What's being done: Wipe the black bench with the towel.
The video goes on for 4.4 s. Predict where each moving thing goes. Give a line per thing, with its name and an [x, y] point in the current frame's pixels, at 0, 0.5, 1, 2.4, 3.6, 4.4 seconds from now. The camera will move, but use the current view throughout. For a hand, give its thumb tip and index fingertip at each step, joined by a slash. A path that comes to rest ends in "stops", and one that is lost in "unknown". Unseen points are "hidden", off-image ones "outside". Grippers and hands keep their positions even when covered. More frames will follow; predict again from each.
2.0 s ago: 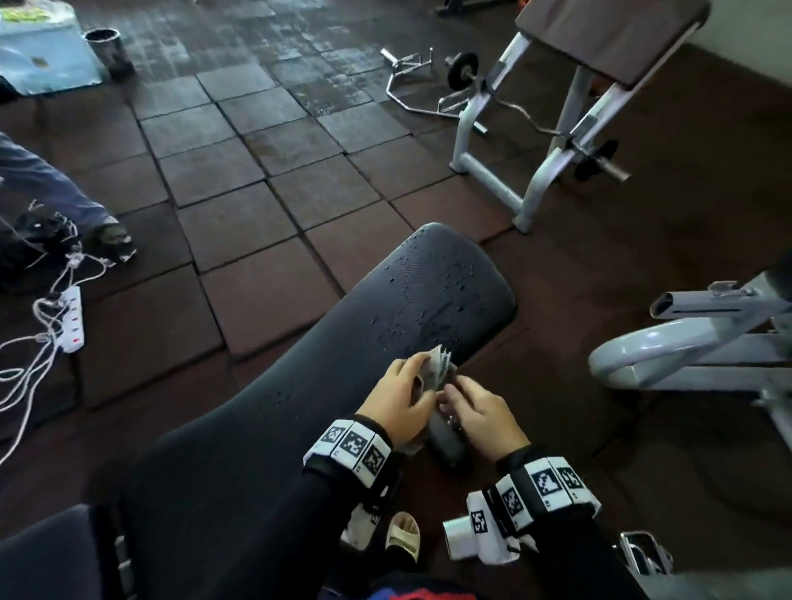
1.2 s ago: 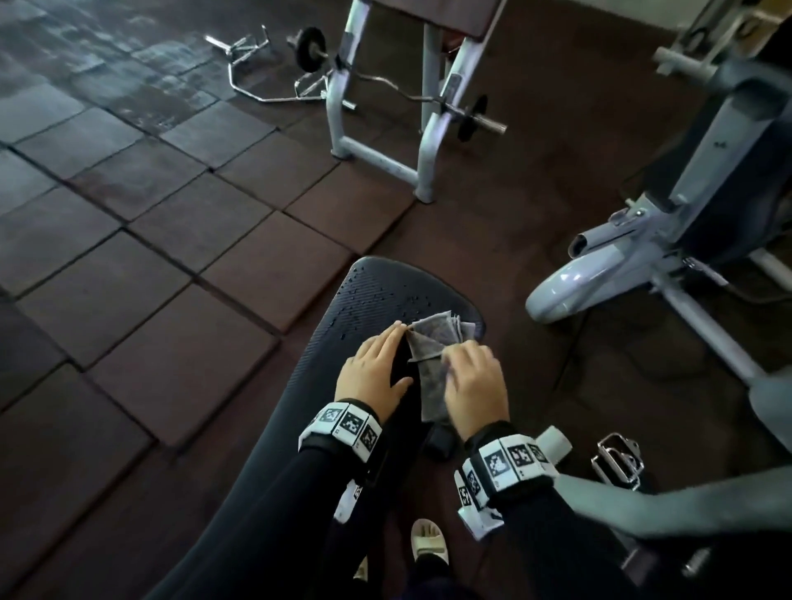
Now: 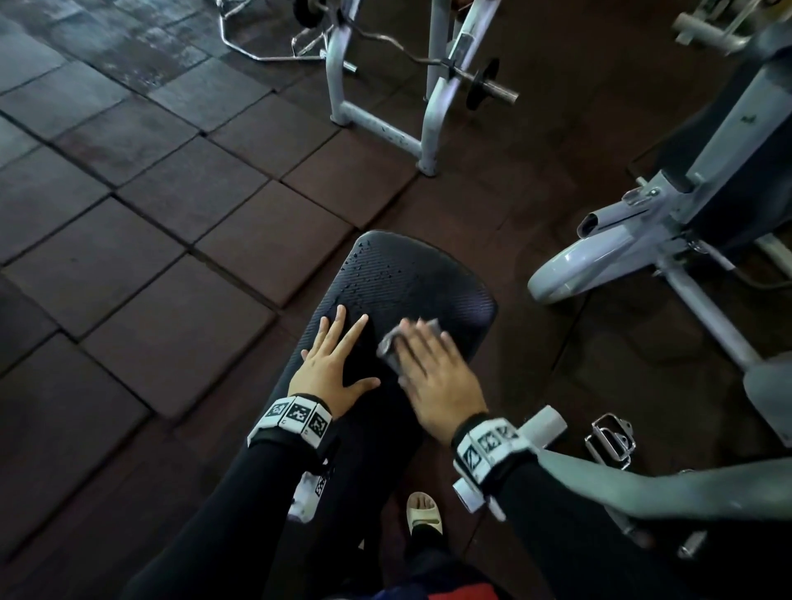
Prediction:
gray folded towel: [406, 344] [452, 288] [436, 355] [491, 308] [390, 229] [345, 249]
left hand: [378, 381]/[361, 313] [374, 382]/[361, 315] [369, 387]/[359, 315] [364, 398]/[358, 318] [363, 396]/[356, 321] [327, 418]/[298, 355]
right hand: [405, 373]/[404, 335] [457, 312]/[457, 277] [445, 381]/[437, 345] [475, 324]/[505, 301] [398, 244]/[396, 219] [340, 278]/[329, 247]

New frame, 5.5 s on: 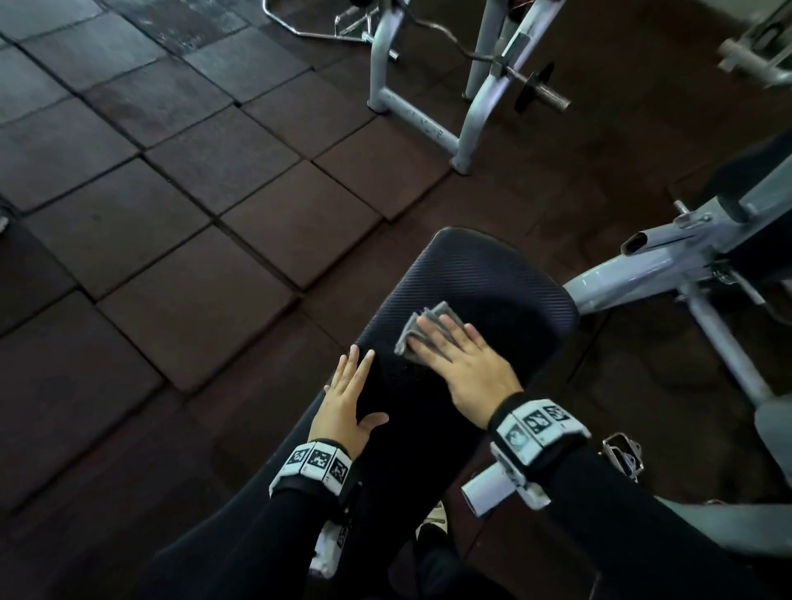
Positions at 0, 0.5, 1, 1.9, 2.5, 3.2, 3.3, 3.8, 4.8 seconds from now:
gray folded towel: [427, 332] [440, 246] [498, 366] [437, 454] [403, 459] [402, 441] [422, 420] [357, 335] [321, 387]
left hand: [382, 416]/[365, 349] [381, 416]/[368, 350] [379, 443]/[359, 398] [352, 558]/[304, 515] [352, 558]/[304, 515] [349, 550]/[300, 514] [335, 539]/[281, 513] [322, 523]/[253, 500] [321, 529]/[253, 504]
right hand: [448, 369]/[410, 331] [440, 276]/[423, 239] [500, 402]/[487, 364] [472, 495]/[433, 458] [431, 492]/[395, 460] [428, 477]/[396, 440] [444, 463]/[418, 416] [364, 370]/[344, 329] [329, 406]/[308, 384]

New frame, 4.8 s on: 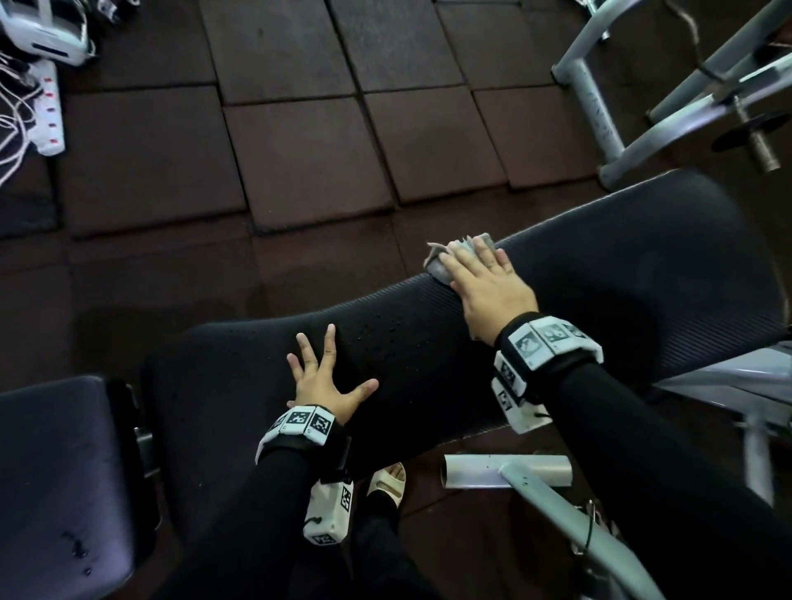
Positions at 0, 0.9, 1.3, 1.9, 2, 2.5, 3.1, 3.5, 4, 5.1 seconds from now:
gray folded towel: [455, 257] [489, 244] [595, 329] [594, 387] [557, 402] [529, 406] [373, 414] [475, 394] [368, 434] [449, 311]
left hand: [376, 385]/[329, 325] [377, 385]/[331, 325] [376, 385]/[328, 326] [373, 381]/[329, 324] [374, 382]/[330, 324] [339, 422]/[321, 348] [312, 434]/[296, 363] [312, 435]/[296, 364] [312, 436]/[296, 365] [303, 444]/[283, 367]
right hand: [454, 278]/[443, 248] [507, 280]/[487, 233] [577, 366]/[594, 320] [572, 388]/[622, 391] [533, 400]/[582, 407] [499, 407]/[544, 405] [369, 448]/[365, 403] [463, 433]/[476, 390] [372, 480]/[361, 428] [428, 335]/[449, 299]

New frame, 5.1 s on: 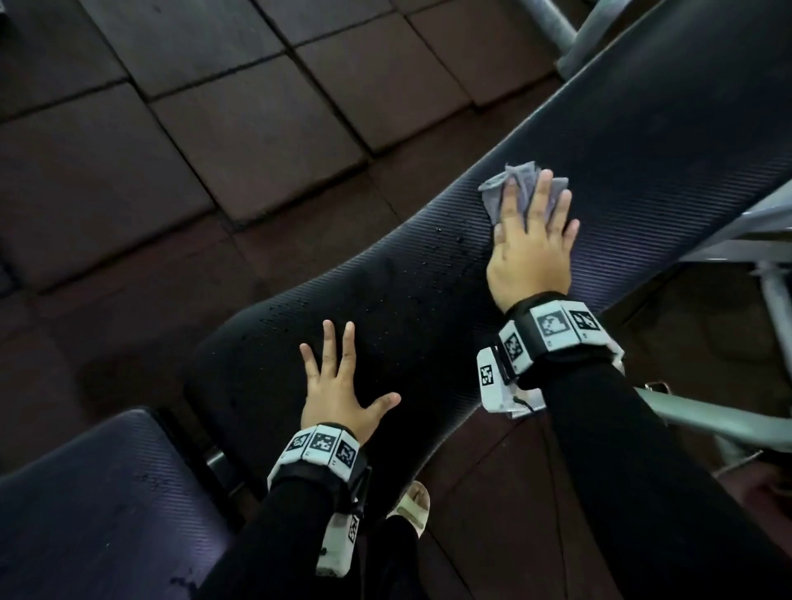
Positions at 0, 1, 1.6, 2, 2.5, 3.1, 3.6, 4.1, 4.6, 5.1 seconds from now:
gray folded towel: [521, 194] [406, 229] [495, 267] [516, 363] [452, 417] [351, 403] [416, 385] [348, 466] [381, 341] [396, 349]
left hand: [399, 398]/[350, 323] [397, 396]/[344, 322] [399, 396]/[346, 323] [397, 396]/[343, 332] [349, 480]/[310, 427] [334, 510]/[283, 466] [334, 511]/[283, 467] [336, 514]/[285, 466] [345, 467]/[303, 429] [428, 357]/[380, 325]
right hand: [504, 231]/[517, 181] [421, 274]/[398, 216] [496, 314]/[495, 255] [488, 386]/[517, 363] [426, 442]/[460, 407] [345, 439]/[328, 397] [438, 421]/[408, 382] [381, 498]/[336, 474] [385, 371]/[371, 332] [451, 307]/[461, 265]

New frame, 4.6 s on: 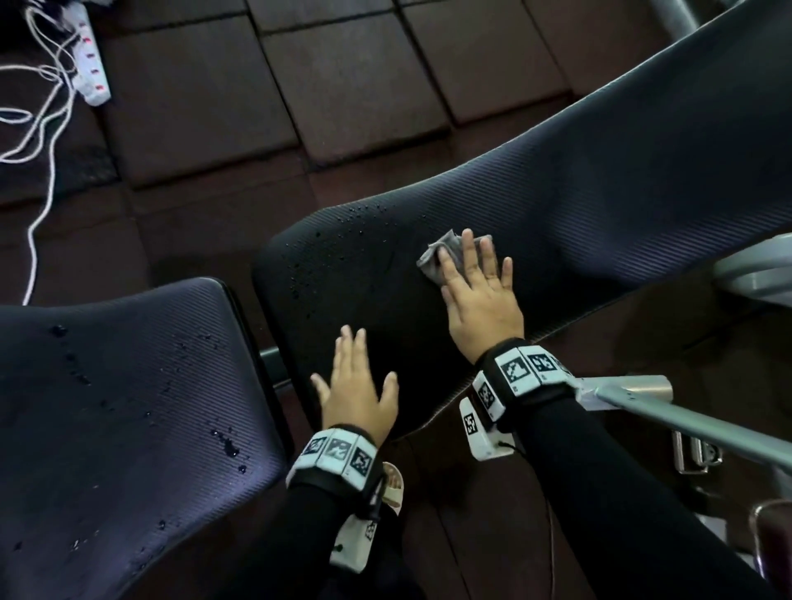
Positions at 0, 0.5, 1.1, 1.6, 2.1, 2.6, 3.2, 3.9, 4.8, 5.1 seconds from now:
gray folded towel: [452, 257] [466, 266] [371, 260] [387, 200] [359, 194] [444, 171] [359, 256] [330, 342] [311, 355] [331, 414]
left hand: [389, 373]/[357, 329] [497, 280]/[455, 240] [391, 269]/[352, 239] [415, 220]/[382, 187] [377, 203]/[359, 184] [442, 179]/[440, 164] [389, 278]/[363, 242] [362, 353]/[332, 329] [338, 363]/[309, 345] [360, 412]/[326, 403]
right hand: [449, 288]/[444, 247] [531, 236]/[552, 195] [535, 236]/[556, 195] [536, 237]/[556, 195] [536, 235]/[556, 195] [538, 235]/[557, 196] [536, 237]/[552, 198] [516, 252]/[521, 215] stops

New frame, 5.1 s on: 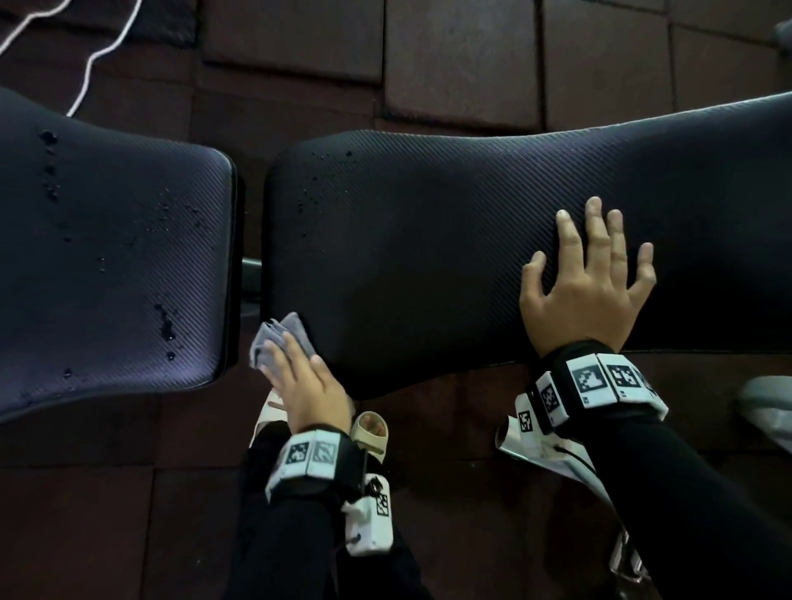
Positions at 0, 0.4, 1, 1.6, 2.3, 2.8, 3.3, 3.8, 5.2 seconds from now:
gray folded towel: [282, 343] [268, 280] [352, 175] [277, 165] [458, 130] [396, 116] [318, 125] [279, 163] [336, 384]
left hand: [312, 354]/[283, 330] [300, 286]/[270, 268] [377, 211]/[361, 167] [301, 185]/[279, 155] [457, 131]/[469, 127] [405, 128]/[413, 132] [332, 125]/[336, 138] [274, 157]/[271, 172] [372, 356]/[321, 377]

